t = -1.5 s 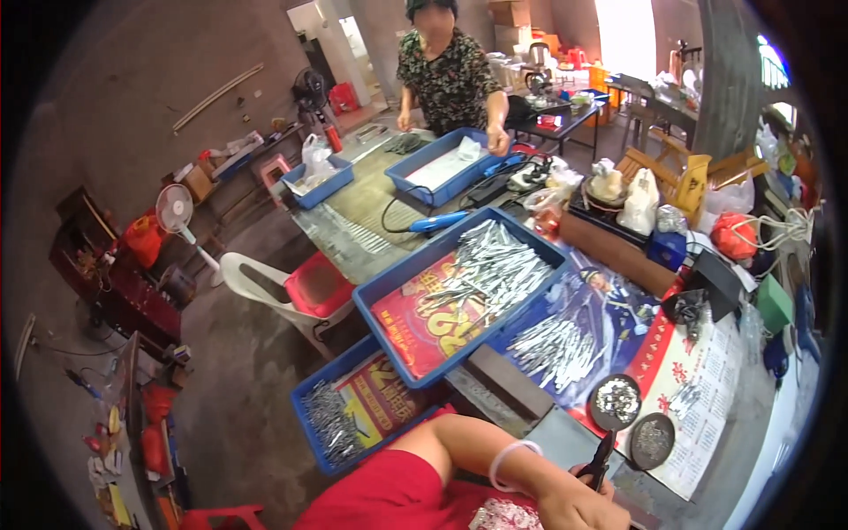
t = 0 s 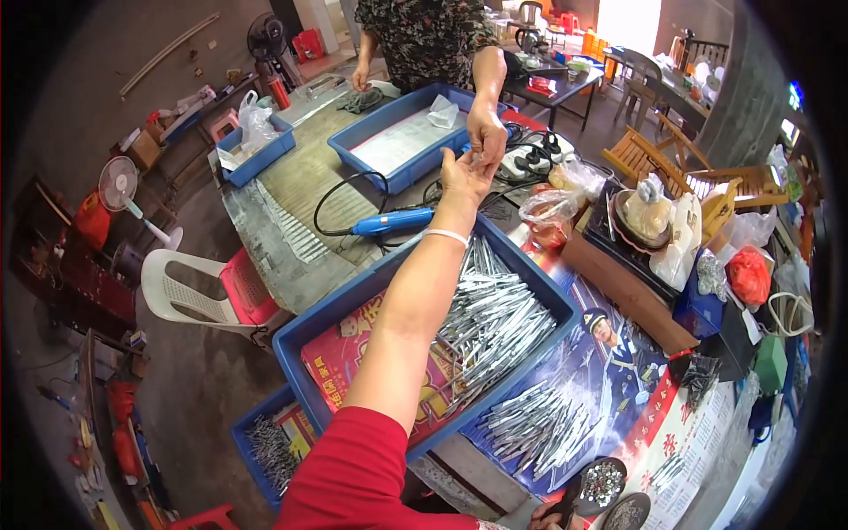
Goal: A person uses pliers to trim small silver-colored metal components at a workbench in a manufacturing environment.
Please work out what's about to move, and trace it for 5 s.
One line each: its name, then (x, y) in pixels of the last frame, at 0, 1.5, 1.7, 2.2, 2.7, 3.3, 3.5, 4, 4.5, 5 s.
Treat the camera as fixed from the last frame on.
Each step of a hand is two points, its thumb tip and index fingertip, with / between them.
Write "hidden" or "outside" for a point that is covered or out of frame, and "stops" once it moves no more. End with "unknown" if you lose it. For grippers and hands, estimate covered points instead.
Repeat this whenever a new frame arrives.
black-handled pliers: (567, 501) (536, 525) (534, 524) (531, 521) (523, 517) (524, 517) (524, 519) (525, 526) outside outside
small round silver cap: hidden (433, 416) (423, 417) (411, 396) hidden hidden hidden hidden hidden hidden
left hand: (440, 148)/(482, 145) (427, 394)/(468, 361) (422, 418)/(460, 361) (409, 407)/(436, 339) (372, 312)/(399, 297) (372, 294)/(399, 294) (361, 295)/(400, 291) (344, 307)/(404, 295) (377, 339)/(408, 308) (440, 455)/(476, 413)
right hand: (549, 526)/(541, 528) outside outside outside outside outside outside outside outside outside

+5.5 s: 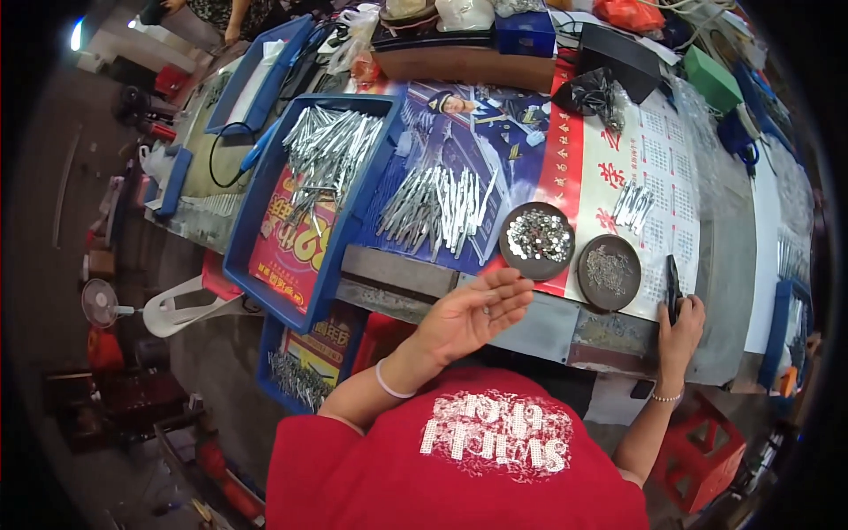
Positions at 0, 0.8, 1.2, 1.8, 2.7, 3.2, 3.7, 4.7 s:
thin silver metal strip: hidden hidden hidden (287, 197) (342, 229) (392, 257) (441, 292) (476, 319)
left hand: (488, 290)/(515, 273) (504, 278)/(539, 276) (508, 279)/(540, 269) (289, 210)/(291, 197) (289, 232)/(294, 223) (386, 271)/(409, 243) (429, 290)/(453, 293) (471, 308)/(485, 314)
right hand: (671, 306)/(683, 302) (520, 323)/(518, 312) (521, 312)/(521, 304) (594, 270)/(595, 272) (572, 181)/(577, 178) (596, 276)/(595, 272) (604, 279)/(607, 270) (601, 276)/(607, 261)

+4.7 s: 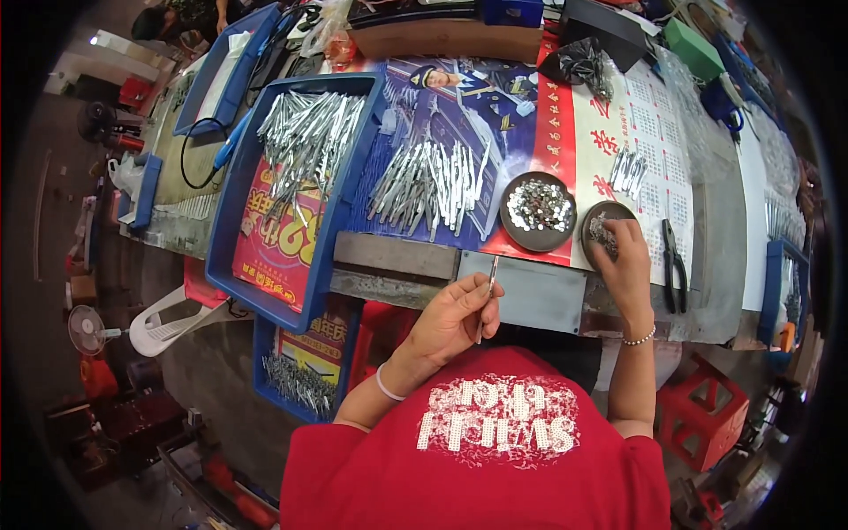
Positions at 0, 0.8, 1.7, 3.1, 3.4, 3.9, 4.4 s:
thin silver metal strip: (488, 297) (501, 292) (505, 301) (512, 303) (521, 312) (509, 304) (514, 297)
brown dish of tiny screws: (608, 235) (608, 235) (608, 235) (608, 235) (608, 235) (622, 223) (625, 232)
left hand: (481, 285)/(496, 291) (499, 285)/(509, 294) (497, 286)/(505, 302) (509, 305)/(506, 317) (515, 314)/(526, 316) (505, 306)/(519, 301) (508, 304)/(520, 297)
right hand: (605, 243)/(610, 227) (593, 246)/(593, 244) (520, 297)/(525, 300) (521, 305)/(526, 302) (531, 308)/(528, 306) (610, 246)/(639, 189) (600, 261)/(598, 252)

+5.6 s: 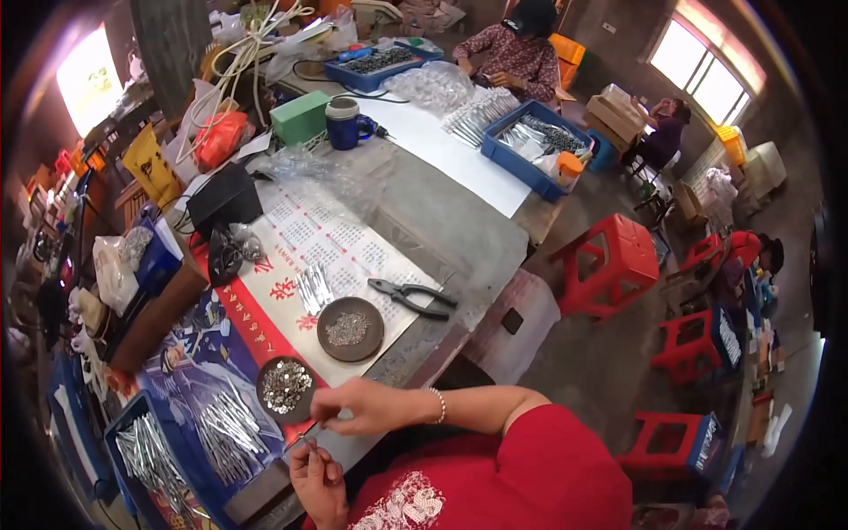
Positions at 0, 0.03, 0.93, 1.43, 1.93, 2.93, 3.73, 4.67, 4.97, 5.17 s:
thin silver metal strip: (301, 437) (300, 439) (314, 439) (318, 442) (320, 444) (319, 436) (316, 448) (320, 450) (298, 455) (308, 458)
left hand: (311, 455)/(309, 443) (310, 455)/(308, 443) (314, 448)/(311, 434) (321, 451)/(316, 434) (324, 458)/(312, 439) (329, 449)/(317, 435) (326, 462)/(317, 453) (328, 464)/(316, 456) (309, 468)/(298, 462) (313, 467)/(302, 460)
right hand: (330, 428)/(323, 422) (329, 433)/(321, 426) (330, 431)/(326, 424) (325, 442)/(322, 434) (328, 443)/(327, 436) (309, 443)/(325, 439) (308, 425)/(299, 387) (600, 442)/(594, 457) (336, 431)/(327, 426) (306, 457)/(314, 449)

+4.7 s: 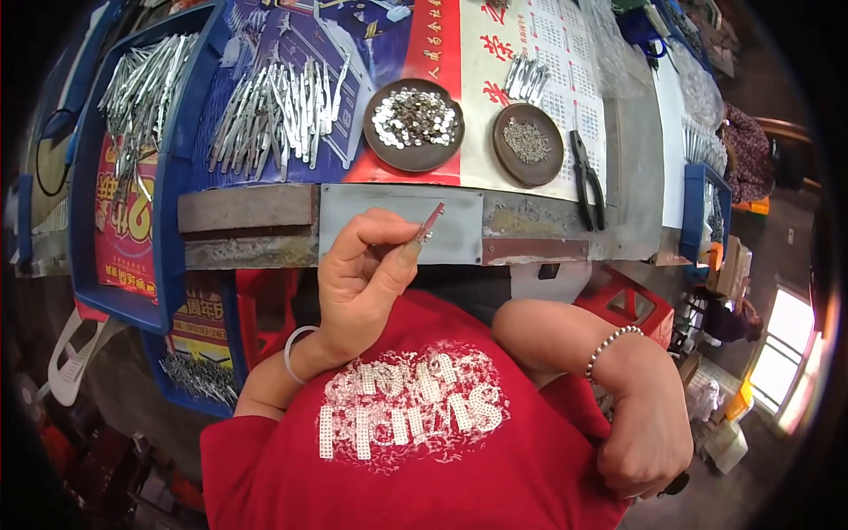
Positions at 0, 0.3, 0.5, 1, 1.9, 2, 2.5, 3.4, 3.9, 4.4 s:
black-handled pliers: (586, 178) (586, 178) (586, 178) (586, 178) (586, 178) (586, 178) (586, 178) (586, 178) (578, 161) (583, 163)
thin silver metal strip: (424, 231) (389, 210) (389, 223) (410, 225) (383, 224) (376, 222) (374, 223) (321, 203) (288, 195) (249, 143)
left hand: (412, 253)/(412, 233) (382, 238)/(380, 218) (385, 239)/(384, 219) (397, 251)/(395, 229) (378, 249)/(377, 221) (375, 245)/(375, 218) (367, 242)/(366, 218) (318, 218)/(332, 199) (285, 208)/(293, 197) (246, 148)/(247, 141)
right hand: (655, 469)/(639, 476) (543, 249)/(544, 232) (387, 219)/(407, 219) (403, 215)/(417, 234) (384, 219)/(395, 224) (381, 215)/(394, 218) (372, 216)/(384, 214) (564, 164)/(565, 159) (573, 175)/(592, 161) (578, 175)/(600, 162)

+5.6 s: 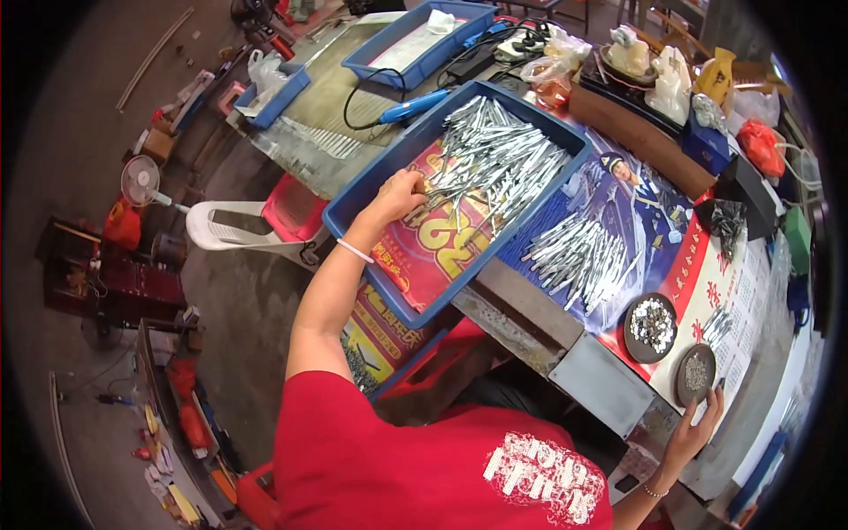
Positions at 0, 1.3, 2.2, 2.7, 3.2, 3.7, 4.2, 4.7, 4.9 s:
thin silver metal strip: (429, 193) (632, 374) (615, 384) (606, 383) (612, 370) (599, 362) (605, 349) (623, 366) (627, 370)
left hand: (424, 198)/(417, 191) (633, 364)/(642, 361) (615, 371)/(617, 389) (612, 367)/(616, 385) (613, 357)/(619, 375) (599, 348)/(610, 360) (603, 345)/(612, 353) (616, 366)/(625, 372) (620, 367)/(624, 376)
right hand: (700, 402)/(714, 391) (638, 378)/(628, 384) (633, 365)/(632, 374) (629, 359)/(626, 370) (639, 345)/(629, 353) (684, 290)/(688, 285) (701, 373)/(706, 365) (703, 381)/(706, 380) (707, 379)/(709, 380)

